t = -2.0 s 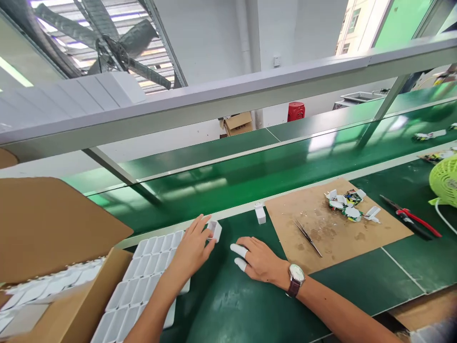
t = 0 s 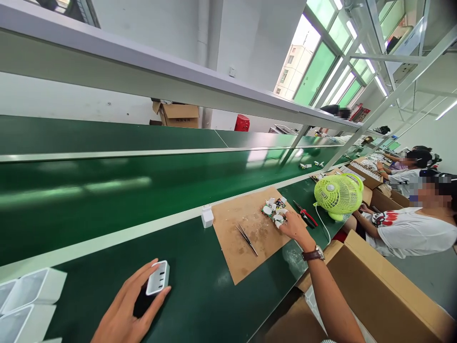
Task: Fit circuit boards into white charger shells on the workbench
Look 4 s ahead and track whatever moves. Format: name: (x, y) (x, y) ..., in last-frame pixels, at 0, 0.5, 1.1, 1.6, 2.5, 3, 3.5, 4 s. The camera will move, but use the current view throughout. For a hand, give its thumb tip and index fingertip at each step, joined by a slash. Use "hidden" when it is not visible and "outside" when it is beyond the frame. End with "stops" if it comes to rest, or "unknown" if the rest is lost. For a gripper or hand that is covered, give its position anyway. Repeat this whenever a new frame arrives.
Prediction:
white charger shell: (158, 278) (158, 279) (149, 270) stops
circuit board with white plug cap: (278, 219) (280, 226) (191, 275) (171, 291) (179, 287) (177, 287) (175, 287) (173, 291)
left hand: (163, 291)/(158, 265) (164, 291)/(160, 263) (169, 301)/(168, 275) (177, 294)/(185, 269) (172, 293)/(172, 276) unknown
right hand: (281, 225)/(281, 221) (280, 229)/(278, 216) (212, 276)/(190, 259) (186, 303)/(174, 277) (283, 218)/(278, 211) (280, 213)/(283, 206) (283, 217)/(283, 209) (208, 274)/(198, 252)

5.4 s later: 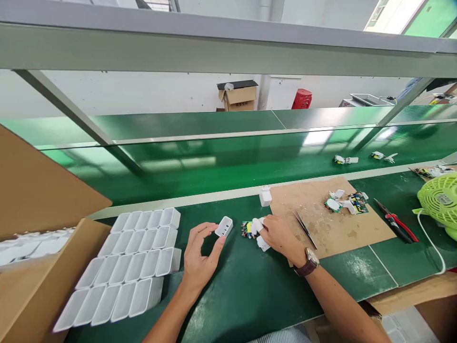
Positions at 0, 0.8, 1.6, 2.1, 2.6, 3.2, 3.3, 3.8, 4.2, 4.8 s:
white charger shell: (224, 228) (230, 231) (231, 239) (227, 233) (227, 234) (229, 235) (229, 235) (234, 232) stops
circuit board with white plug cap: (250, 230) (251, 224) (242, 217) (234, 232) (234, 231) (234, 231) (235, 231) (231, 233) stops
left hand: (220, 237)/(217, 227) (232, 243)/(227, 216) (236, 247)/(230, 228) (229, 239)/(226, 220) (231, 240)/(229, 221) (232, 240)/(230, 222) (233, 241)/(230, 222) (226, 239)/(227, 219) (226, 240)/(211, 214) (230, 240)/(208, 214)
right hand: (260, 224)/(264, 234) (261, 231)/(254, 210) (254, 224)/(251, 204) (250, 240)/(238, 223) (250, 242)/(236, 221) (251, 241)/(236, 219) (249, 241)/(235, 220) (243, 240)/(232, 229) (240, 241)/(230, 232) (241, 238)/(229, 231)

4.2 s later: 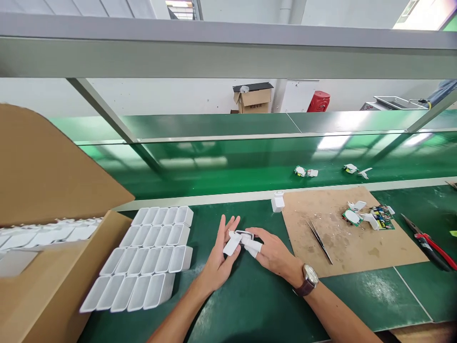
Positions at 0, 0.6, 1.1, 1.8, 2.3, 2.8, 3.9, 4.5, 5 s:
white charger shell: (243, 238) (244, 237) (245, 239) (244, 238) (246, 242) (251, 237) (245, 219) (272, 205) (272, 205)
circuit board with white plug cap: (241, 237) (242, 235) (243, 236) (247, 224) (243, 232) (249, 235) hidden hidden hidden
circuit board with white plug cap: (303, 171) (303, 171) (303, 171) (303, 171) (303, 171) (303, 171) (303, 171) (270, 171) (251, 171)
left hand: (237, 245)/(223, 216) (241, 245)/(220, 216) (239, 242)/(217, 213) (248, 253)/(226, 219) (245, 249)/(227, 225) (239, 241)/(240, 231) (250, 228)/(248, 227) (259, 189)/(256, 188) (247, 175)/(247, 167)
right hand: (251, 246)/(241, 237) (251, 244)/(240, 235) (249, 246)/(244, 233) (250, 239)/(244, 229) (250, 236)/(240, 240) (250, 246)/(255, 220) (246, 250)/(250, 232) (244, 256)/(245, 251) (237, 253)/(243, 254)

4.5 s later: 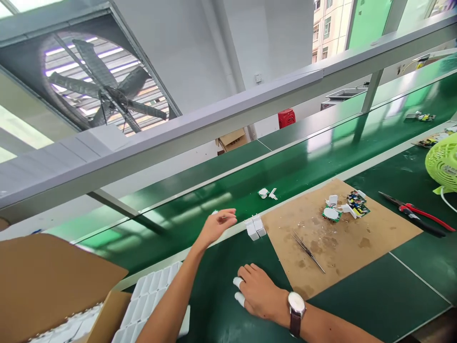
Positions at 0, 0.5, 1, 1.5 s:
circuit board with white plug cap: (228, 204) (228, 205) (255, 198) (320, 218)
circuit board with white plug cap: (266, 193) (266, 193) (269, 199) (343, 227)
left hand: (234, 220)/(234, 219) (228, 209)/(227, 202) (255, 204)/(254, 196) (303, 225)/(313, 216)
right hand: (238, 295)/(240, 289) (232, 295)/(240, 294) (226, 290)/(234, 285) (232, 296)/(242, 297)

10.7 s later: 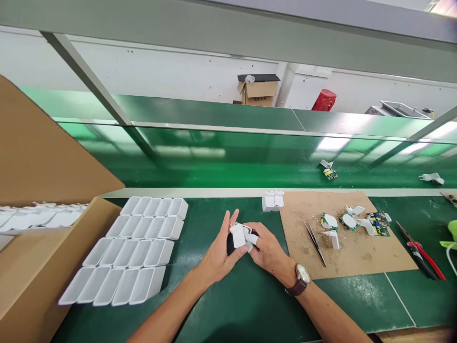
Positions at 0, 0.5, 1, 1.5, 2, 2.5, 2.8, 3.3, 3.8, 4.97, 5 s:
white charger with plug cap: (278, 202) (278, 202) (278, 202) (277, 204) (276, 205) (277, 203) (277, 204) (276, 204) (276, 210) (277, 215) (277, 216)
left hand: (243, 247)/(226, 212) (237, 242)/(234, 220) (237, 242)/(229, 218) (240, 240)/(229, 216) (264, 213)/(265, 188) (267, 194)/(265, 197) (268, 195)/(264, 196) (267, 191)/(258, 193) (261, 205)/(260, 194) (270, 208)/(268, 191) (270, 209)/(268, 191)
right hand: (248, 242)/(239, 235) (247, 241)/(239, 227) (245, 245)/(239, 233) (280, 201)/(269, 187) (269, 192)/(265, 177) (281, 199)/(276, 189) (283, 195)/(279, 182) (280, 188)/(276, 180) (277, 193)/(272, 188) (280, 198)/(273, 192) (280, 198)/(273, 192)

